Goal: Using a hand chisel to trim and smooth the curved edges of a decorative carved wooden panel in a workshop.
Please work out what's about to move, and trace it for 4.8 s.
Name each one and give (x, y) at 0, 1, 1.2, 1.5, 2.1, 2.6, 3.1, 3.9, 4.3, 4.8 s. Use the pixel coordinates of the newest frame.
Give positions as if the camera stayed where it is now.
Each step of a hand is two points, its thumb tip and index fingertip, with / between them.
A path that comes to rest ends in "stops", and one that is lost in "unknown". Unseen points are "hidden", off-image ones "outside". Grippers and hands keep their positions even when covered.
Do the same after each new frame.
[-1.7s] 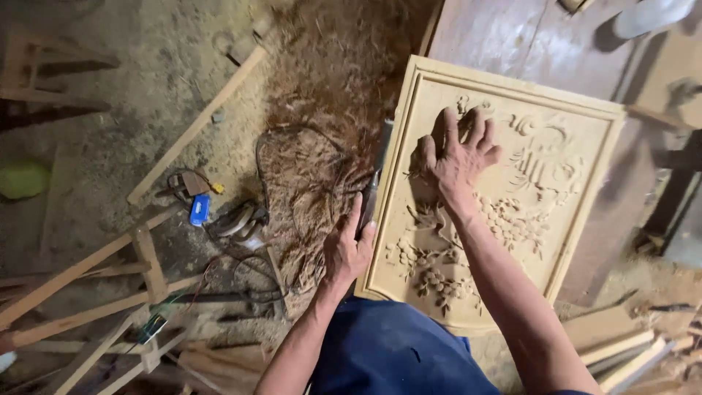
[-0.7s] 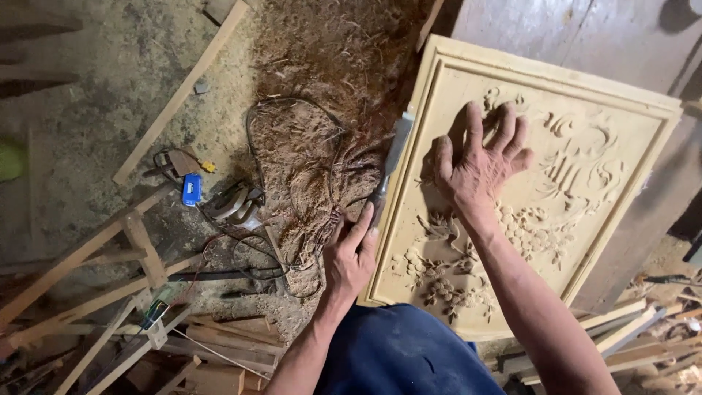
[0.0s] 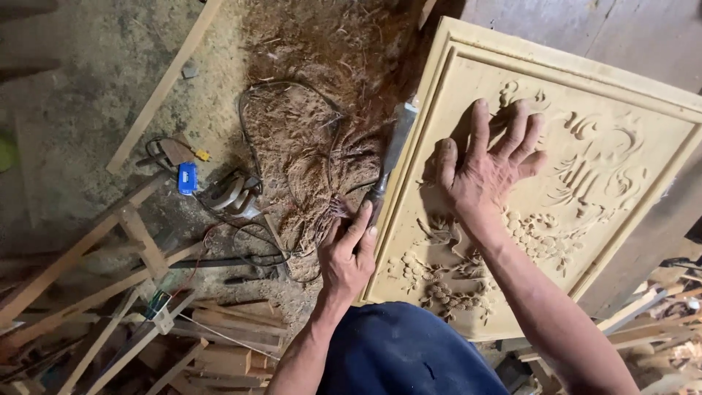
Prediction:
chisel with reddish wooden handle: (384, 178) (391, 71) outside (379, 128) (362, 267) (369, 273) (374, 264) (392, 241) (380, 259) (367, 250)
carved wooden panel: (532, 184) (539, 181) (533, 185) (538, 185) (529, 197) (539, 204) stops
left hand: (370, 229)/(370, 206) (382, 143)/(383, 114) (334, 70)/(306, 24) (369, 185)/(381, 174) (348, 316)/(362, 299) (352, 319)/(370, 303) (348, 295)/(376, 306) (370, 300)/(367, 257) (355, 322)/(359, 278) (355, 313)/(343, 282)
right hand: (450, 141)/(481, 101) (477, 129)/(509, 87) (472, 129)/(507, 90) (473, 130)/(508, 96) (483, 122)/(517, 88) (456, 112)/(453, 85) (377, 254)/(350, 252) (375, 254)/(379, 214) (371, 269)/(360, 233) (361, 277)/(350, 249)

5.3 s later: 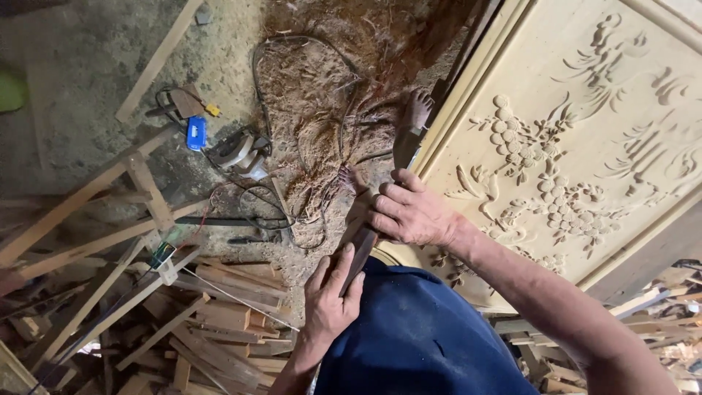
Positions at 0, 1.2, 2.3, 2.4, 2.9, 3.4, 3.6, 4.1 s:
chisel with reddish wooden handle: (378, 214) (363, 191) (363, 223) (360, 232) (371, 204) (361, 224) (363, 215) (390, 238)
carved wooden panel: (563, 165) (551, 164) (530, 150) (532, 148) (534, 145) (536, 150) (537, 145) (531, 141)
left hand: (362, 273)/(350, 246) (356, 254)/(344, 223) (359, 273)/(348, 250) (353, 278)/(342, 256) (361, 265)/(351, 244) (352, 274)/(341, 252) (353, 269)/(342, 246) (364, 286)/(359, 265)
right hand: (371, 214)/(374, 215) (546, 42)/outside (464, 49)/outside (465, 48)/outside (468, 45)/outside (472, 44)/outside (472, 43)/outside (470, 43)/outside

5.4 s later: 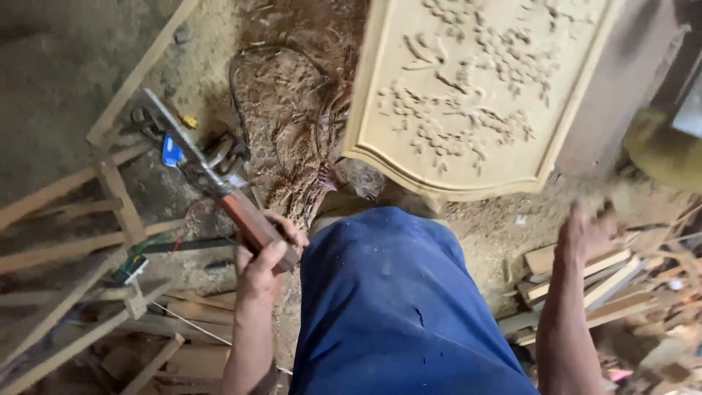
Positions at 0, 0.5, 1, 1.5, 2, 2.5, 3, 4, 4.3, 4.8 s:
chisel with reddish wooden handle: (220, 188) (380, 190) (387, 173) (331, 136) (401, 114) (379, 80) (416, 121) (417, 106) (420, 94) (419, 85)
carved wooden panel: (483, 49) (483, 49) (480, 35) (456, 77) (505, 123) (591, 83) (608, 53) (616, 14) (614, 11) (610, 7)
left hand: (284, 242)/(280, 221) (411, 250)/(401, 230) (417, 226)/(401, 202) (358, 191)/(339, 171) (374, 156)/(378, 138) (383, 135)/(369, 109) (409, 160)/(408, 140) (413, 140)/(410, 119) (417, 123)/(416, 101) (413, 113)/(412, 92)
right hand: (576, 200)/(602, 203) (562, 193)/(590, 180) (508, 180)/(527, 173) (467, 173)/(466, 175) (441, 211)/(441, 214) (487, 136)/(450, 151) (452, 126)/(450, 118) (462, 77)/(459, 43) (458, 90)/(455, 50) (453, 93)/(450, 54)

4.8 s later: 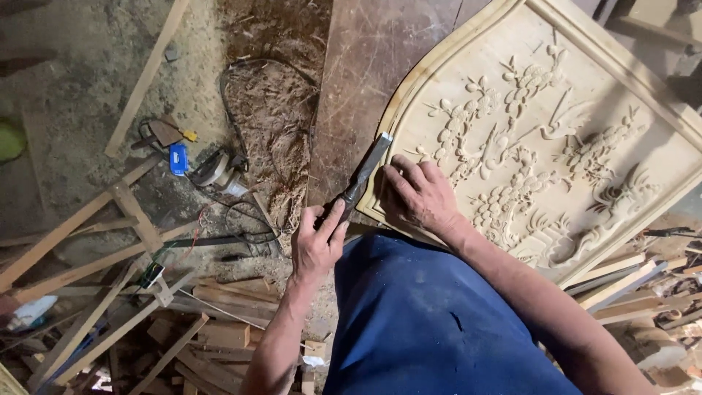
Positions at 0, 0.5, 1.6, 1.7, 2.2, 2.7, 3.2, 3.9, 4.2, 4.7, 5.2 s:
chisel with reddish wooden handle: (351, 194) (367, 216) (370, 206) (368, 206) (373, 198) (372, 197) (380, 169) (389, 145) (404, 125) (389, 132) (413, 112)
carved wooden panel: (532, 145) (533, 149) (542, 142) (538, 142) (542, 143) (543, 141) (542, 142) (557, 131) (555, 134) (551, 134) (555, 130)
left hand: (345, 222)/(343, 203) (345, 243)/(360, 245) (354, 255)/(350, 221) (354, 254)/(351, 220) (360, 242)/(356, 209) (359, 239)/(356, 206) (365, 213)/(360, 182) (366, 188)/(366, 155) (380, 167)/(381, 134) (370, 171)/(364, 144) (382, 157)/(384, 126)
right hand: (390, 194)/(379, 167) (386, 202)/(374, 178) (378, 202)/(377, 167) (379, 201)/(378, 167) (378, 199)/(381, 164) (380, 196)/(383, 160) (386, 196)/(384, 161) (393, 190)/(390, 157) (393, 188)/(392, 158) (392, 187)/(392, 157) (402, 182)/(396, 158)

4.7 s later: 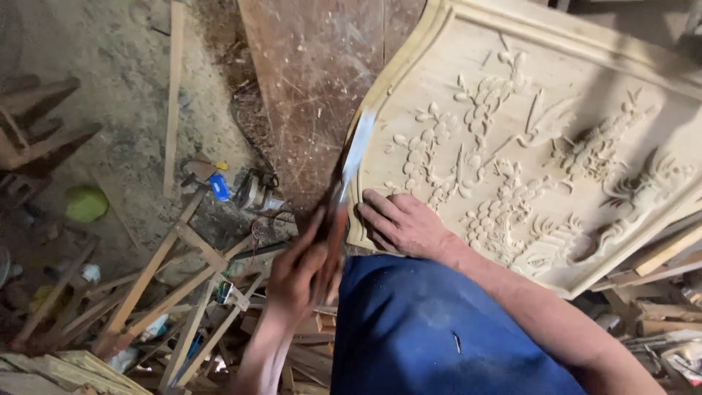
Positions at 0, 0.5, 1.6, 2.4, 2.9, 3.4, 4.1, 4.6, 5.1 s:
chisel with reddish wooden handle: (341, 195) (355, 176) (373, 133) (399, 119) (403, 111) (274, 165) (262, 294) (269, 281) (292, 275)
carved wooden panel: (526, 148) (528, 146) (542, 144) (542, 151) (536, 147) (551, 155) (533, 176) (529, 132) (497, 174)
left hand: (323, 246)/(323, 208) (329, 234)/(331, 196) (343, 187)/(341, 151) (375, 167)/(370, 132) (384, 167)/(375, 128) (298, 216)/(268, 180) (302, 327)/(274, 304) (292, 317)/(272, 289) (304, 315)/(287, 283)
right hand: (368, 231)/(360, 205) (374, 229)/(361, 208) (374, 226)/(366, 210) (372, 229)/(372, 218) (373, 226)/(376, 219) (372, 224)/(356, 207) (363, 270)/(338, 240) (639, 217)/(617, 220) (556, 269)/(549, 264)

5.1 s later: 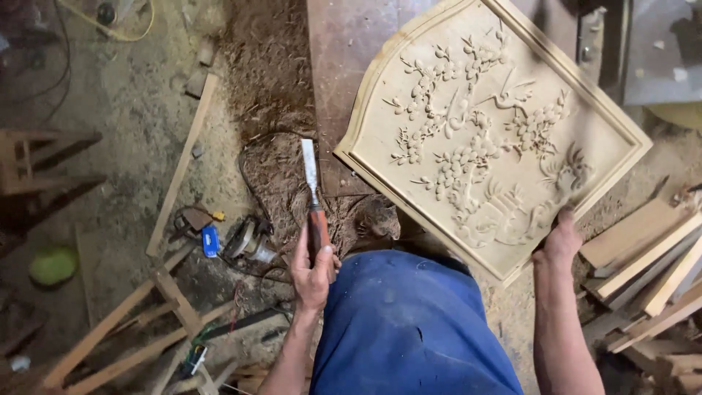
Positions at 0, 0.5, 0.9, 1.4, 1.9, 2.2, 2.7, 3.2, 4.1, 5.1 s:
chisel with reddish wooden handle: (316, 204) (326, 208) (290, 231) (289, 201) (298, 202) (280, 175) (275, 127) (291, 158) (291, 154) (281, 138)
carved wooden panel: (490, 134) (462, 117) (424, 108) (409, 97) (402, 114) (393, 111) (389, 92) (366, 79) (356, 76) (352, 71)
left hand: (326, 248)/(309, 220) (333, 251)/(314, 224) (307, 269)/(287, 248) (315, 242)/(288, 227) (315, 235)/(295, 221) (302, 212)/(279, 200) (291, 169)/(268, 152) (301, 200)/(279, 182) (297, 195)/(278, 178) (288, 178)/(269, 160)
right hand: (565, 205)/(557, 216) (481, 222)/(466, 230) (423, 212)/(410, 239) (437, 112)/(433, 132) (462, 27)/outside (366, 39)/outside (304, 28)/(312, 7) (292, 26)/outside (298, 24)/(314, 5) (298, 19)/(315, 1)

